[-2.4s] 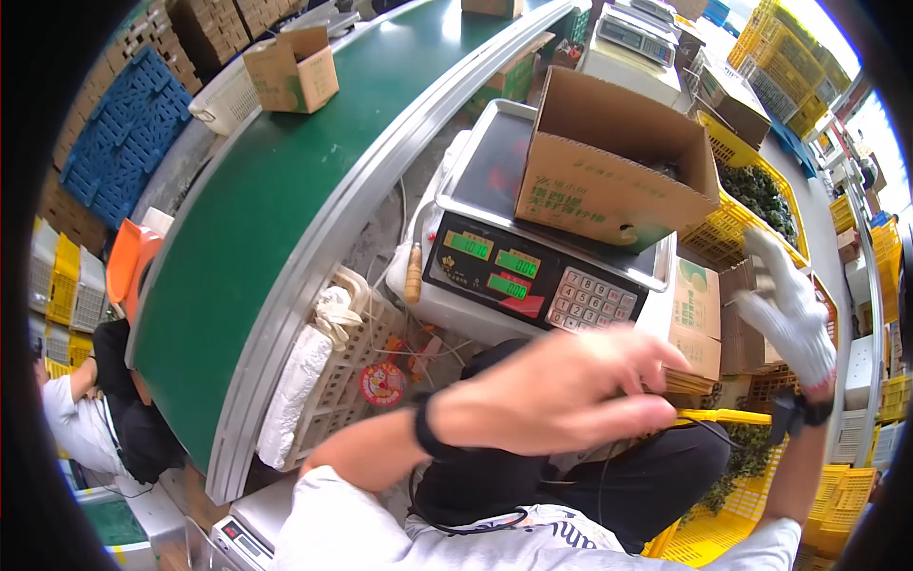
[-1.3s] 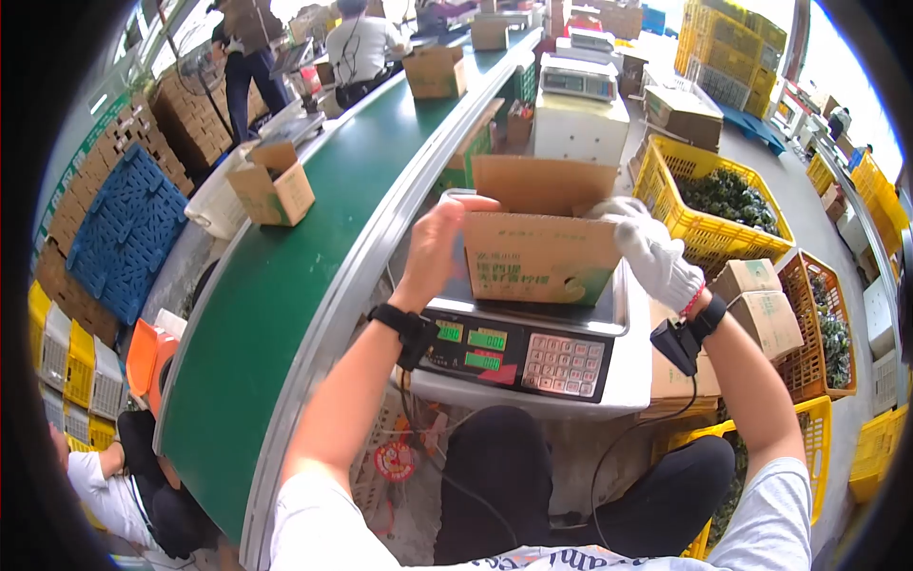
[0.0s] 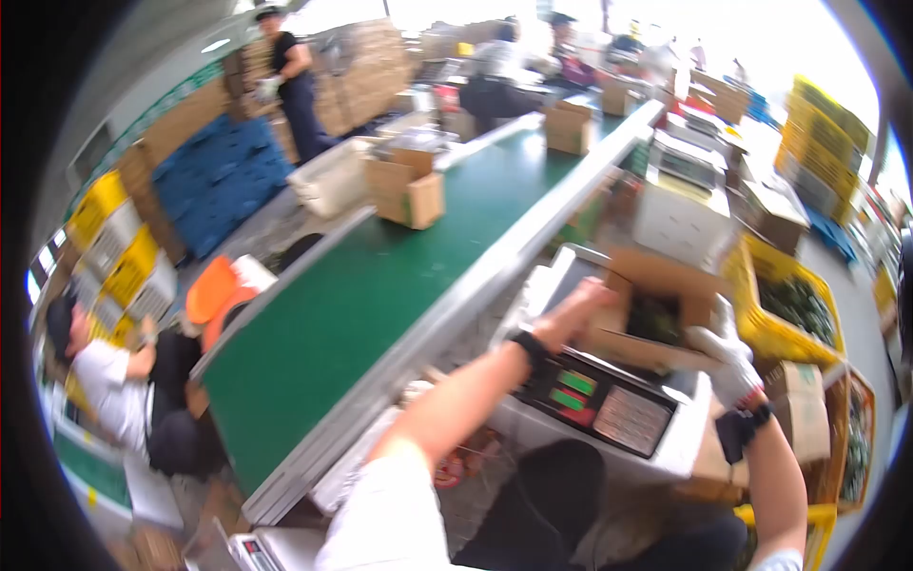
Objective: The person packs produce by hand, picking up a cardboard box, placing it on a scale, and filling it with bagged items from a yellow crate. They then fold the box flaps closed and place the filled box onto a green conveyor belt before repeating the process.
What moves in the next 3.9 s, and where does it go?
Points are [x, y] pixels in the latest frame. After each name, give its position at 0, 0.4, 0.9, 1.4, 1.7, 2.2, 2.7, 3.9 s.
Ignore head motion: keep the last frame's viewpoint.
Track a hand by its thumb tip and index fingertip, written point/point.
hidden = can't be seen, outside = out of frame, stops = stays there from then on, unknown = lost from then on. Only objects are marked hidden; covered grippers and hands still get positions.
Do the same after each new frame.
printed cardboard box: [653, 314] [555, 278] [340, 270] [346, 276] [360, 282] stops
printed cardboard box: [724, 433] [724, 433] [724, 433] [724, 433] [724, 433] [724, 433] [734, 421] [747, 443]
left hand: [608, 289]/[611, 291] [486, 267]/[515, 289] [324, 272]/[330, 302] [335, 259]/[347, 281] [342, 259]/[341, 271] [731, 473]/[711, 471] [727, 469]/[700, 457] [761, 410]/[724, 383]
right hand: [697, 333]/[714, 297] [663, 294]/[654, 258] [753, 376]/[742, 364] [824, 500]/[822, 493] [735, 557]/[738, 561] [769, 473]/[778, 467] [764, 459]/[774, 452] [801, 446]/[797, 445]

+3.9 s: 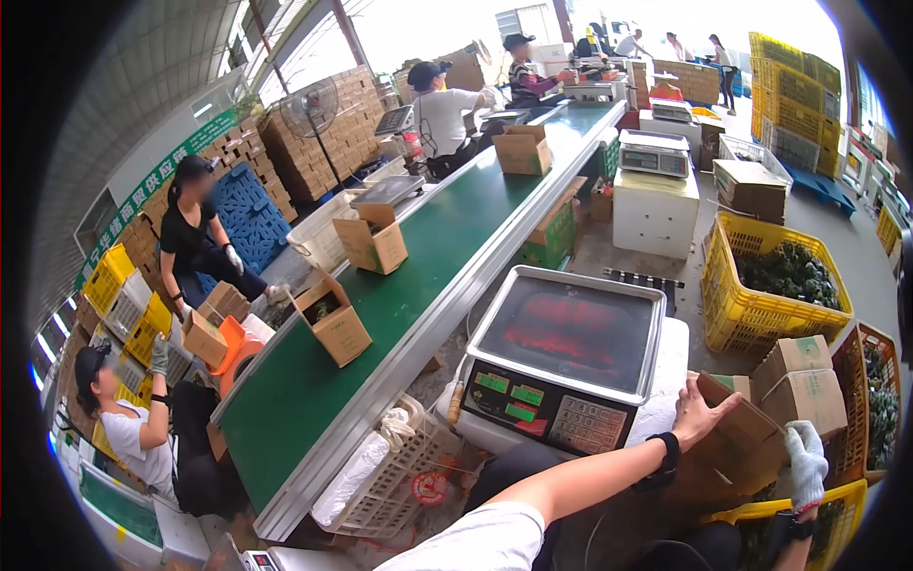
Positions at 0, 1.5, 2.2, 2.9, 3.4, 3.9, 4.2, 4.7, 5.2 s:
printed cardboard box: [735, 435] [734, 422] [730, 439] [803, 459] [782, 552] [760, 554] [758, 554] [770, 555] [805, 492]
bunch of bagged limes: hidden hidden hidden outside outside outside outside outside [826, 532]
left hand: [738, 398]/[696, 376] [736, 417]/[717, 402] [733, 436]/[758, 396] [808, 472]/[829, 413] [770, 566]/[806, 537] [772, 560]/[792, 518] [774, 555]/[787, 516] [781, 547]/[793, 523] [799, 462]/[793, 485]
right hand: [791, 431]/[788, 430] [763, 427]/[783, 394] [814, 474]/[811, 457] outside outside outside outside outside/[785, 565] unknown

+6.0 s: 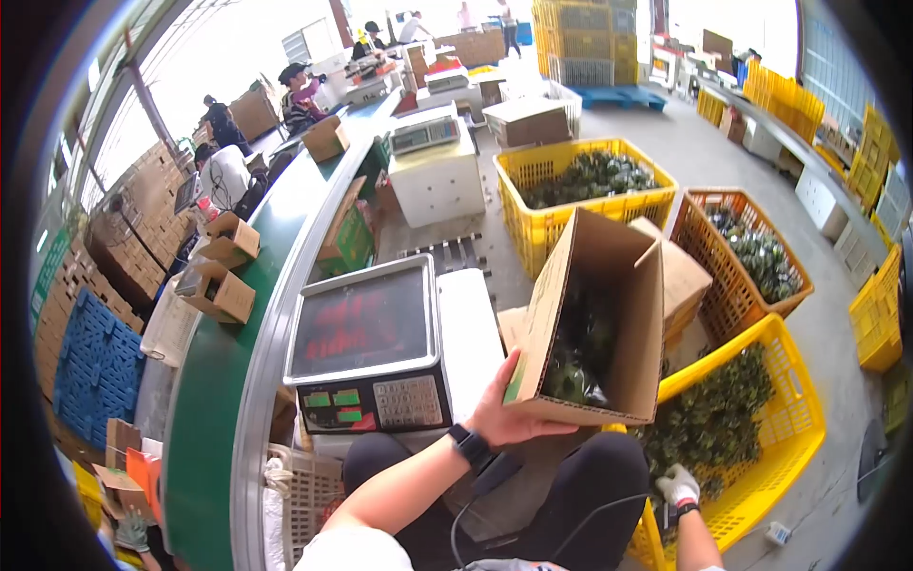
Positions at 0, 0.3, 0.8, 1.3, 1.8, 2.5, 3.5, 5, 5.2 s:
printed cardboard box: [592, 321] [498, 279] [354, 272] [348, 292] [340, 300] stops
bunch of bagged limes: [579, 350] [474, 287] hidden hidden hidden hidden hidden hidden hidden
small handful of bagged limes: hidden hidden hidden hidden hidden [696, 457] [651, 378] [295, 295] [295, 295]
left hand: [507, 353]/[560, 359] [417, 333]/[479, 328] [329, 334]/[374, 308] [388, 330]/[435, 336] [403, 334]/[436, 341] [428, 346]/[456, 359] [440, 356]/[473, 364] [232, 357]/[241, 337] [265, 325]/[261, 296]
right hand: [660, 483]/[669, 476] [695, 415]/[697, 416] [315, 304]/[315, 269] [354, 307]/[350, 286] [362, 310]/[334, 276] [691, 415]/[690, 426] [648, 382]/[643, 356] [376, 322]/[369, 266] [369, 322]/[355, 267]

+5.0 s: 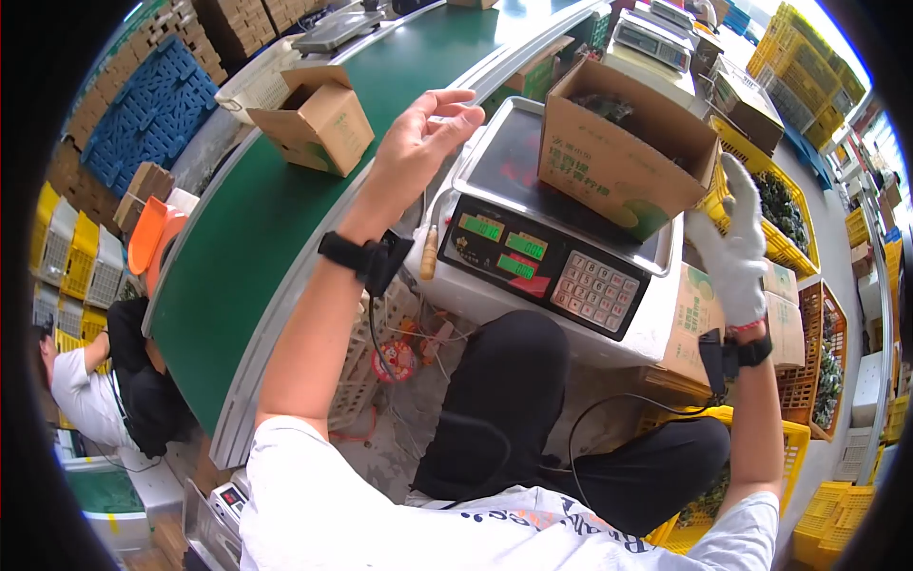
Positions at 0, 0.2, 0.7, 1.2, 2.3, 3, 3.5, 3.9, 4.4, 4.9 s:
printed cardboard box: [623, 150] [626, 149] [631, 151] [631, 154] [631, 156] [253, 202] [294, 199] [294, 199] [294, 199] hidden
printed cardboard box: [695, 325] [695, 325] [695, 325] [695, 325] [695, 325] [695, 325] [695, 320] [770, 333] [780, 414] [775, 425]
left hand: [489, 114]/[483, 98] [555, 110]/[540, 72] [604, 113]/[580, 121] [582, 88]/[586, 102] [575, 111]/[577, 122] [230, 210]/[235, 230] [260, 218]/[252, 222] [778, 320]/[756, 267] [801, 364]/[764, 321] [800, 381]/[775, 335]
right hand: [696, 215]/[727, 163] [674, 204]/[720, 152] [671, 188]/[673, 165] [629, 138]/[621, 135] [689, 172]/[680, 156] [730, 297]/[741, 289] [710, 344]/[723, 352] [789, 360]/[801, 347] [799, 455]/[801, 449] [807, 460]/[796, 447]

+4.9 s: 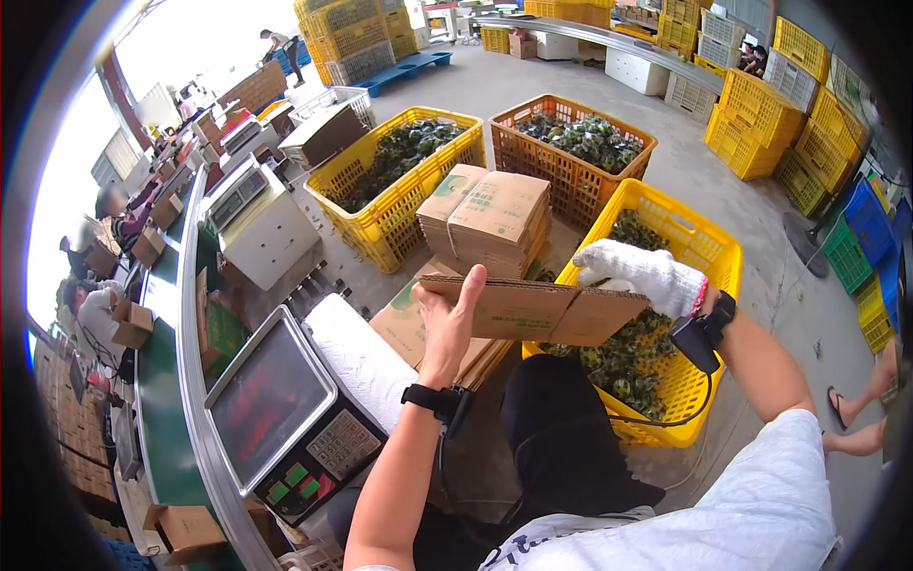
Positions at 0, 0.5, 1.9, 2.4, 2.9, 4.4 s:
printed cardboard box: [531, 310] [543, 284] [533, 306] [530, 304] [533, 300] [453, 296]
left hand: [481, 274]/[440, 275] [516, 296]/[462, 265] [504, 346]/[515, 269] [517, 345]/[523, 274] [528, 346]/[535, 271] [406, 298]/[414, 298]
right hand: [597, 268]/[584, 269] [613, 270]/[583, 249] [639, 306]/[646, 301] [592, 365]/[614, 332] [574, 375]/[589, 340] [630, 377]/[643, 360]

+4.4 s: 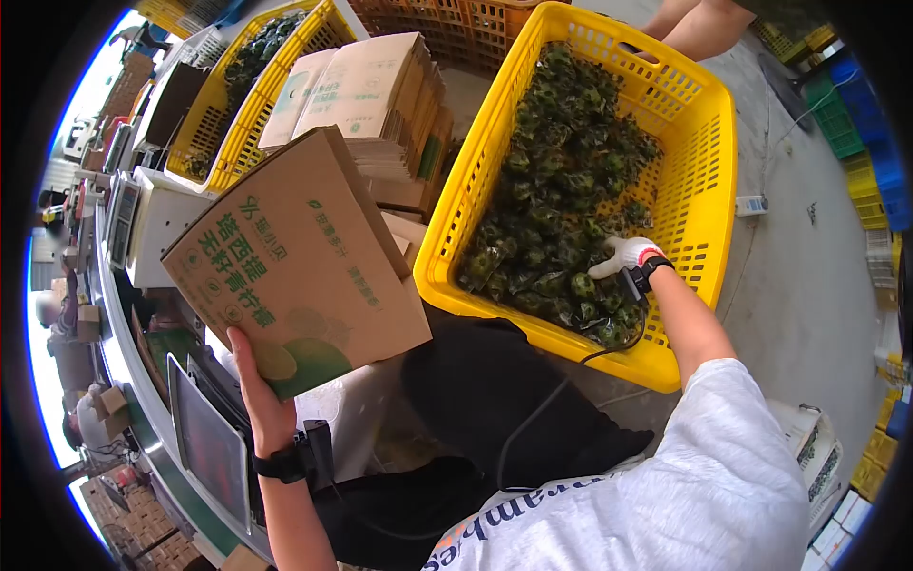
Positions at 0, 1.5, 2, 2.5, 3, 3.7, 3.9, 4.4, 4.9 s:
printed cardboard box: [302, 267] [359, 246] [361, 248] [381, 236] [458, 205] [404, 205] [393, 224] [380, 233] [345, 268]
bunch of bagged limes: [596, 290] [614, 312] [622, 304] [637, 287] [623, 184] [394, 230] [390, 237] [351, 261] hidden
left hand: [227, 332]/[251, 304] [278, 304]/[296, 266] [276, 305]/[303, 265] [294, 293]/[340, 263] [359, 219]/[407, 215] [340, 267]/[383, 255] [329, 291]/[362, 274] [298, 290]/[343, 271] [270, 332]/[325, 302]
right hand: [595, 276]/[610, 241] [595, 302]/[590, 298] [615, 267]/[595, 262] [655, 227]/[611, 214] [622, 117]/[569, 114] [563, 292]/[583, 244] [542, 304]/[560, 256] [547, 237]/[554, 204] [511, 66]/[505, 26]

